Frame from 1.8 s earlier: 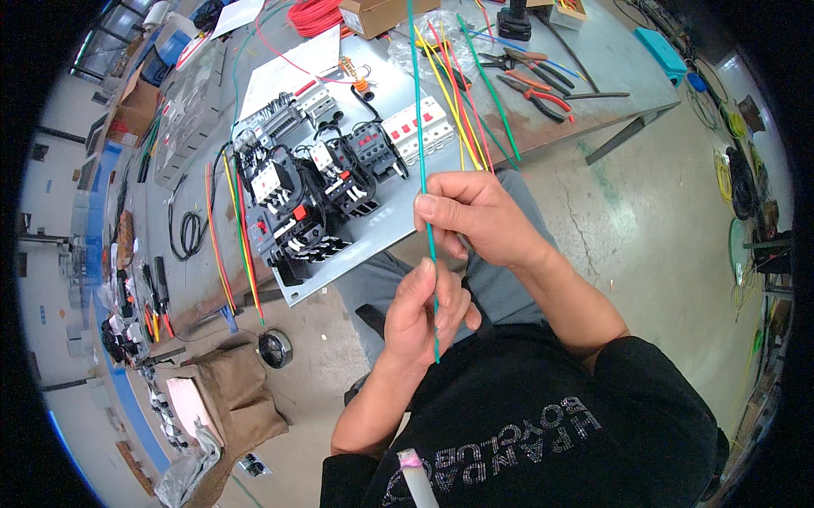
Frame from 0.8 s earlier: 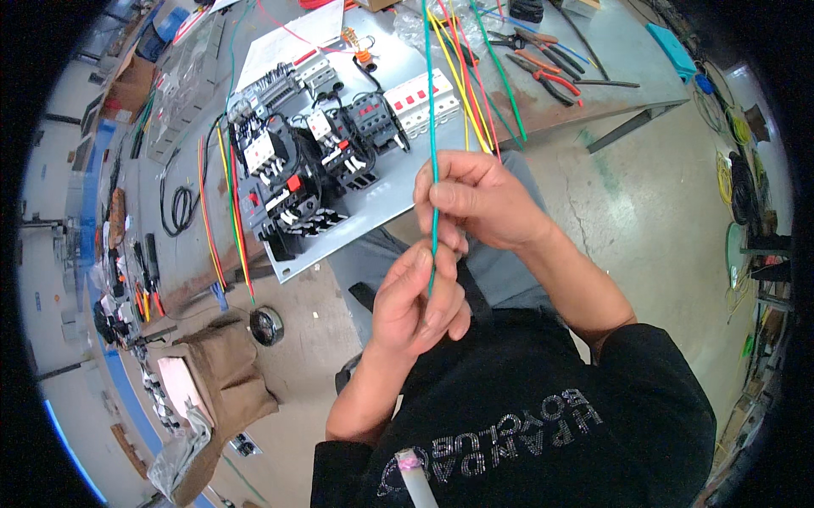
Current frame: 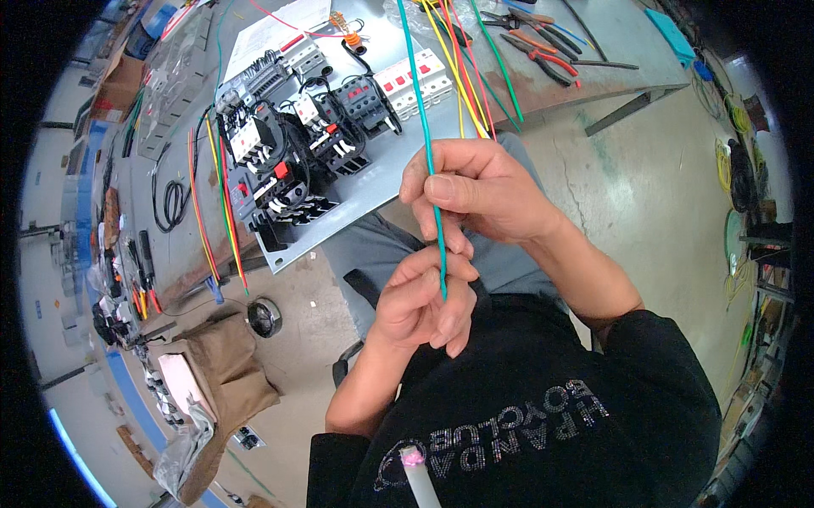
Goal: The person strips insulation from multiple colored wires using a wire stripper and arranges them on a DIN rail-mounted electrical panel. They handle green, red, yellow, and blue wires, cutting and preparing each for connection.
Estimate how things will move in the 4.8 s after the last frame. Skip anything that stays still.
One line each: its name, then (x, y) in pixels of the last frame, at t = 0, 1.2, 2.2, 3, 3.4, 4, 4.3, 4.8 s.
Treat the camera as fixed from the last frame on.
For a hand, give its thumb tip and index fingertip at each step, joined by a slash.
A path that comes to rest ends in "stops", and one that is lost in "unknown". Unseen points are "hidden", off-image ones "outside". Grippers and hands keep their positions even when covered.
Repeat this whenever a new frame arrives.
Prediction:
green wire: (426, 133) (381, 139) (547, 138) (579, 142) (517, 111) (514, 125) (564, 149) (573, 164)
left hand: (425, 267)/(472, 264) (429, 289)/(473, 285) (424, 257)/(426, 243) (425, 256)/(425, 249) (430, 256)/(427, 246) (429, 256)/(433, 239) (419, 249)/(421, 235) (407, 242)/(409, 229)
right hand: (431, 183)/(406, 197) (407, 204)/(397, 227) (444, 248)/(441, 224) (440, 257)/(448, 232) (444, 234)/(438, 218) (451, 217)/(445, 229) (455, 224)/(442, 222) (445, 227)/(437, 224)

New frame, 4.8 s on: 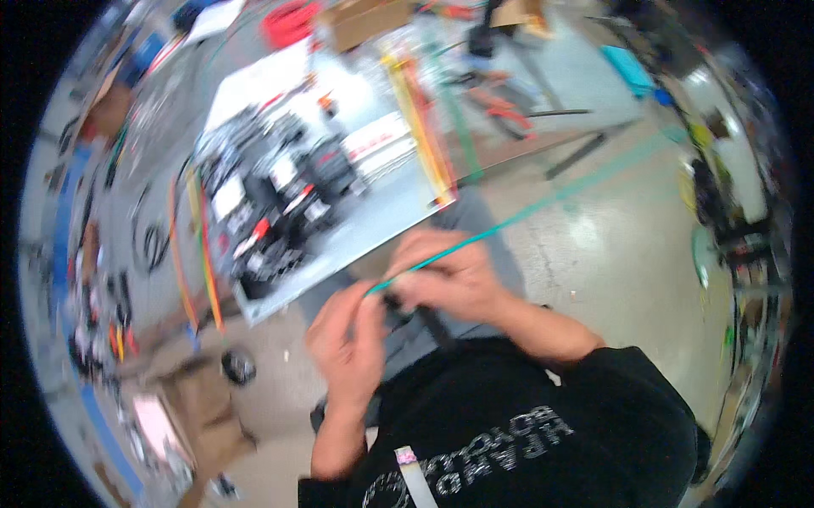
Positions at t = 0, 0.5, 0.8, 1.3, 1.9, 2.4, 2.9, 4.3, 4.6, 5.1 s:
green wire: (515, 218) (468, 177) (454, 196) (451, 220) (449, 216) (450, 220) (446, 224) (326, 334) (318, 327) (257, 332)
dark-handled cutting pliers: (509, 91) (509, 91) (509, 91) (509, 91) (509, 91) (509, 91) (509, 91) (495, 81) (523, 67) (451, 232)
left hand: (370, 298)/(372, 286) (370, 338)/(379, 331) (380, 344)/(392, 344) (380, 346)/(386, 341) (377, 345)/(391, 337) (405, 367)/(428, 356) (405, 367)/(418, 362) (344, 308)/(343, 288) (327, 297)/(326, 277) (136, 344)/(140, 347)
right hand: (401, 284)/(395, 281) (467, 173)/(448, 178) (472, 154)/(452, 163) (524, 99)/(497, 106) (509, 109)/(482, 119) (475, 125)/(451, 135) (478, 117)/(456, 126) (496, 87)/(501, 77) (527, 56)/(514, 64) (434, 251)/(428, 246)

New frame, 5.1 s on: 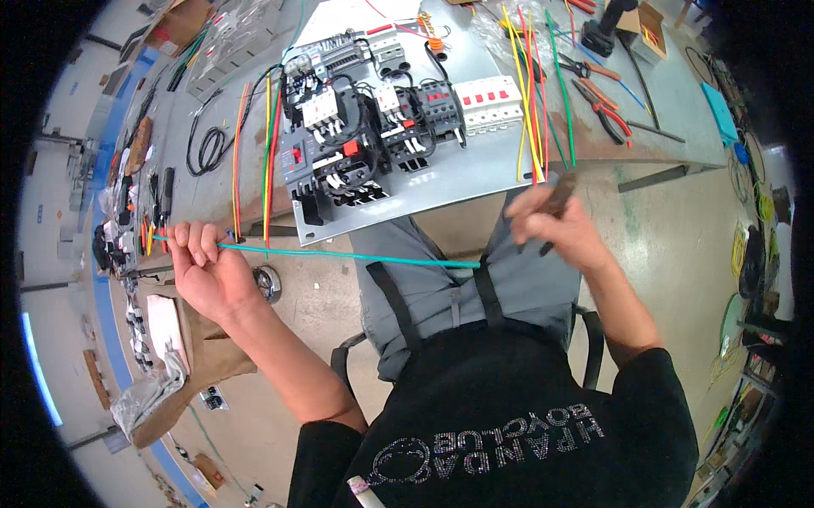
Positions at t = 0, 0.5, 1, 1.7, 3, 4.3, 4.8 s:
green wire: (312, 253) (320, 255) (314, 269) (347, 301) (355, 298) (363, 301) (355, 305)
dark-handled cutting pliers: (549, 210) (497, 249) (493, 239) (515, 272) (511, 264) (660, 76) (648, 105)
left hand: (169, 237)/(174, 241) (180, 251)/(187, 255) (390, 256)/(406, 246) (447, 276)/(449, 258) (437, 279)/(441, 260) (413, 259)/(410, 259) (400, 249)/(401, 238)
right hand: (526, 223)/(519, 216) (458, 269)/(452, 266) (454, 261)/(452, 262) (460, 273)/(466, 257) (464, 273)/(459, 261) (618, 89)/(626, 78) (600, 67)/(598, 64)

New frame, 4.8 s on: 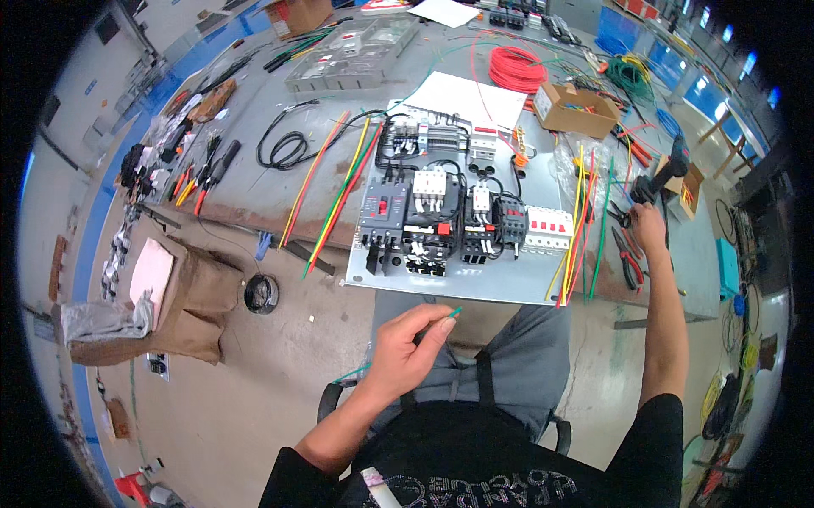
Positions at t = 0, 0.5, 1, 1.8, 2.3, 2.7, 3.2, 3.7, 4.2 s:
green wire: (392, 353) (392, 344) (490, 339) (506, 350) (498, 350) (502, 350) (507, 349) (504, 348) (507, 359)
orange-handled wire stripper: (625, 217) (675, 183) (537, 340) (496, 348) (491, 347) (490, 346) (490, 345) (498, 337) (609, 300)
left hand: (449, 322)/(451, 314) (445, 313)/(447, 302) (477, 332)/(478, 322) (474, 346)/(474, 339) (464, 348)/(464, 342) (465, 348)/(467, 341) (468, 343)/(466, 341) (475, 337)/(475, 332) (479, 345)/(482, 346)
right hand: (635, 216)/(635, 213) (668, 188)/(671, 186) (520, 345)/(512, 321) (479, 352)/(491, 314) (482, 352)/(489, 313) (481, 350)/(492, 310) (482, 350)/(491, 312) (490, 337)/(500, 316) (571, 296)/(567, 288)

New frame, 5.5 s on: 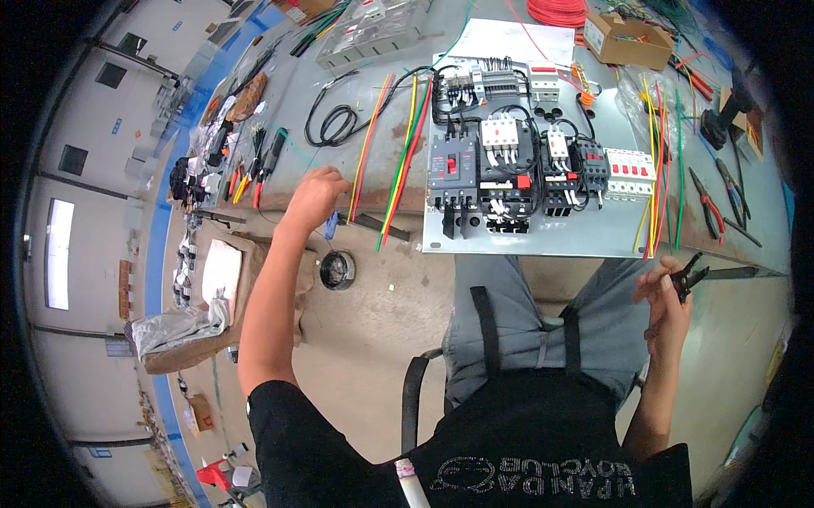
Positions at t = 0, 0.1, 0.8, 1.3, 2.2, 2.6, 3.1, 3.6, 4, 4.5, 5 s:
green wire: (318, 155) (320, 150) (347, 153) (349, 127) stops
orange-handled wire stripper: (680, 283) (681, 282) (678, 277) (677, 284) (649, 300) (605, 299) (589, 306) (586, 305) (585, 303) (580, 302) (689, 250)
yellow wire: (364, 147) (364, 147) (364, 147) (355, 147) (147, 249) (593, 328) (617, 321) (618, 318) (628, 319) (629, 320) (624, 324)
left hand: (335, 192)/(345, 188) (336, 193)/(345, 190) (341, 191)/(339, 185) (352, 173)/(347, 179) (176, 237)/(202, 200) (547, 310)/(560, 288) (547, 310)/(563, 286) (545, 309)/(561, 284) (546, 309)/(565, 285) (554, 311)/(562, 289) (549, 313)/(555, 296)
right hand: (666, 275)/(663, 257) (666, 275)/(663, 257) (662, 272)/(658, 253) (663, 279)/(658, 260) (631, 305)/(630, 279) (588, 309)/(600, 274) (581, 315)/(598, 273) (577, 313)/(592, 273) (576, 312)/(591, 273) (578, 308)/(588, 278) (659, 251)/(655, 240)

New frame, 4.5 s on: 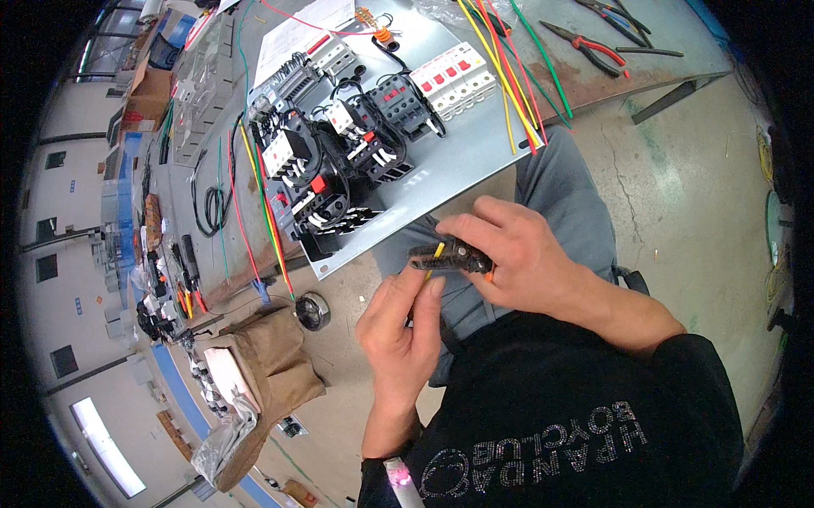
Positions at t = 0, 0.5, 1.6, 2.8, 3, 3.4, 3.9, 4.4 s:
orange-handled wire stripper: (462, 255) (566, 116) (536, 192) (525, 201) (527, 200) (527, 207) (519, 222) (455, 273)
yellow wire: (407, 321) (404, 328) (199, 338) (209, 257) (206, 257) (204, 233) stops
red wire: (235, 210) (235, 210) (235, 210) (235, 210) (235, 210) (235, 210) (205, 231) (361, 330)
left hand: (432, 284)/(424, 259) (428, 288)/(429, 266) (305, 321)/(315, 304) (244, 272)/(250, 267) (244, 267)/(245, 261) (257, 237)/(253, 244) (207, 241)/(209, 223) (371, 313)/(370, 306)
right hand: (467, 260)/(450, 228) (520, 145)/(513, 133) (510, 208)/(496, 191) (503, 220)/(490, 200) (504, 223)/(492, 200) (506, 231)/(493, 207) (496, 246)/(484, 223) (441, 289)/(424, 246)

